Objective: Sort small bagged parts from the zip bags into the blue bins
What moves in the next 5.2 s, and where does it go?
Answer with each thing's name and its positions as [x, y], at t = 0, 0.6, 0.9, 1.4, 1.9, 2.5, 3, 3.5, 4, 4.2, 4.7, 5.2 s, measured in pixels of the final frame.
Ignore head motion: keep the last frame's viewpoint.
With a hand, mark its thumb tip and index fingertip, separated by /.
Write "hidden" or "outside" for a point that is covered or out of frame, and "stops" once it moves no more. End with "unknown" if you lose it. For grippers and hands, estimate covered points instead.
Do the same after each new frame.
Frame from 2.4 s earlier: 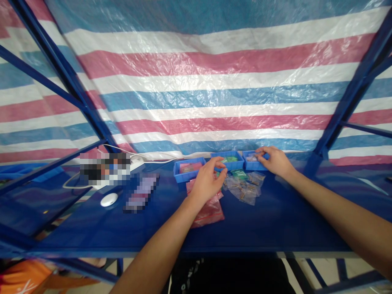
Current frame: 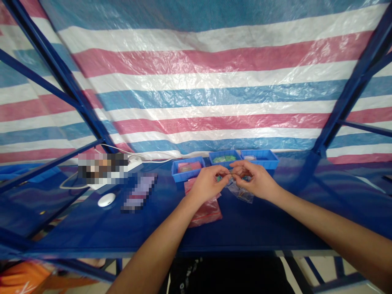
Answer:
left hand: [230, 177]/[232, 177] [228, 174]/[230, 172] [229, 176]/[230, 168] [231, 178]/[232, 169] [229, 180]/[230, 172] [229, 174]/[229, 169] [229, 173]/[228, 167] [228, 172]/[230, 170] [229, 172]/[229, 170] [229, 173]/[229, 168] [226, 174]/[231, 171] [223, 171]/[230, 168]

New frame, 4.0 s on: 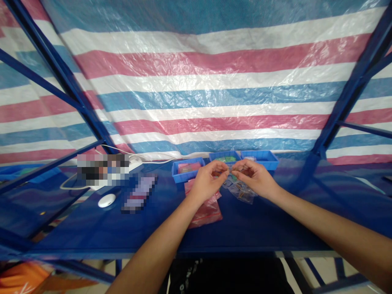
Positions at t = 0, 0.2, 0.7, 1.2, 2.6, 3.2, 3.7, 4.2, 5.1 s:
small clear zip bag: [230, 174] [230, 174] [230, 173] [228, 172] [231, 172] [231, 174] [230, 174] [233, 174] [229, 166]

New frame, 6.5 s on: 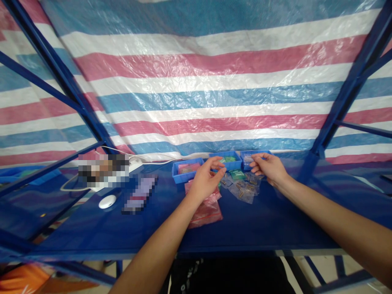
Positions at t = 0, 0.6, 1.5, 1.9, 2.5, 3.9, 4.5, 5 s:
small clear zip bag: [227, 181] [227, 181] [227, 181] [227, 181] [233, 186] [232, 174] stops
left hand: [226, 170]/[224, 160] [226, 170]/[224, 161] [227, 172]/[227, 163] [227, 173]/[227, 163] [228, 175]/[229, 165] [232, 179]/[231, 171] [231, 177]/[232, 173] [231, 175]/[233, 171]
right hand: [251, 155]/[253, 157] [258, 149]/[260, 147] [234, 192]/[228, 189] [250, 213]/[232, 190] [237, 191]/[230, 184] [234, 179]/[234, 171] [233, 178]/[233, 171] [233, 176]/[233, 170]

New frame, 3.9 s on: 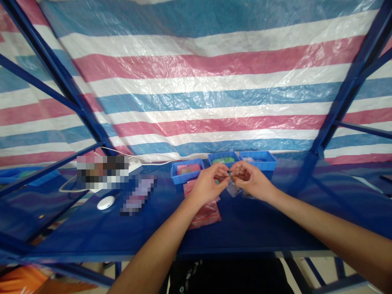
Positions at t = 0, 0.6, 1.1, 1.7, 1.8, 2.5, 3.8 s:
right hand: [233, 180]/[232, 172] [232, 179]/[231, 172] [231, 177]/[232, 171] [231, 176]/[231, 171] [232, 173]/[233, 169] [235, 170]/[236, 167] [235, 169]/[236, 171]

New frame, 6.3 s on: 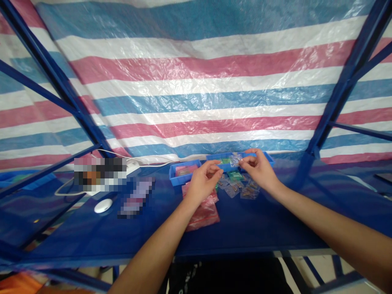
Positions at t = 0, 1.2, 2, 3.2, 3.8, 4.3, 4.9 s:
small clear zip bag: [236, 160] [245, 161] hidden hidden hidden hidden hidden
small clear zip bag: [224, 184] hidden [223, 184] [226, 185] [231, 178] stops
left hand: [224, 172]/[222, 164] [223, 172]/[224, 168] [223, 172]/[224, 169] [224, 172]/[225, 169] [228, 179]/[227, 168] [229, 181]/[227, 165] [226, 180]/[225, 163]
right hand: [240, 162]/[245, 154] [229, 205]/[217, 189] [230, 190]/[225, 191] [231, 189]/[221, 187] [231, 176]/[229, 168] stops

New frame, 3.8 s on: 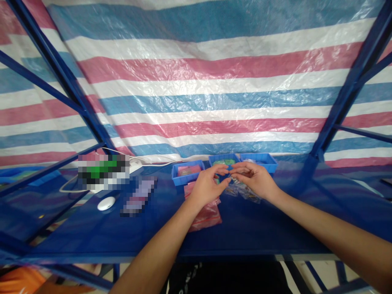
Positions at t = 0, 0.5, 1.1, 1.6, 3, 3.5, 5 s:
right hand: [234, 177]/[232, 168] [234, 179]/[233, 169] [234, 179]/[231, 167] [232, 182]/[229, 174] [234, 186]/[230, 176] [234, 184]/[230, 176] [232, 180]/[231, 172]

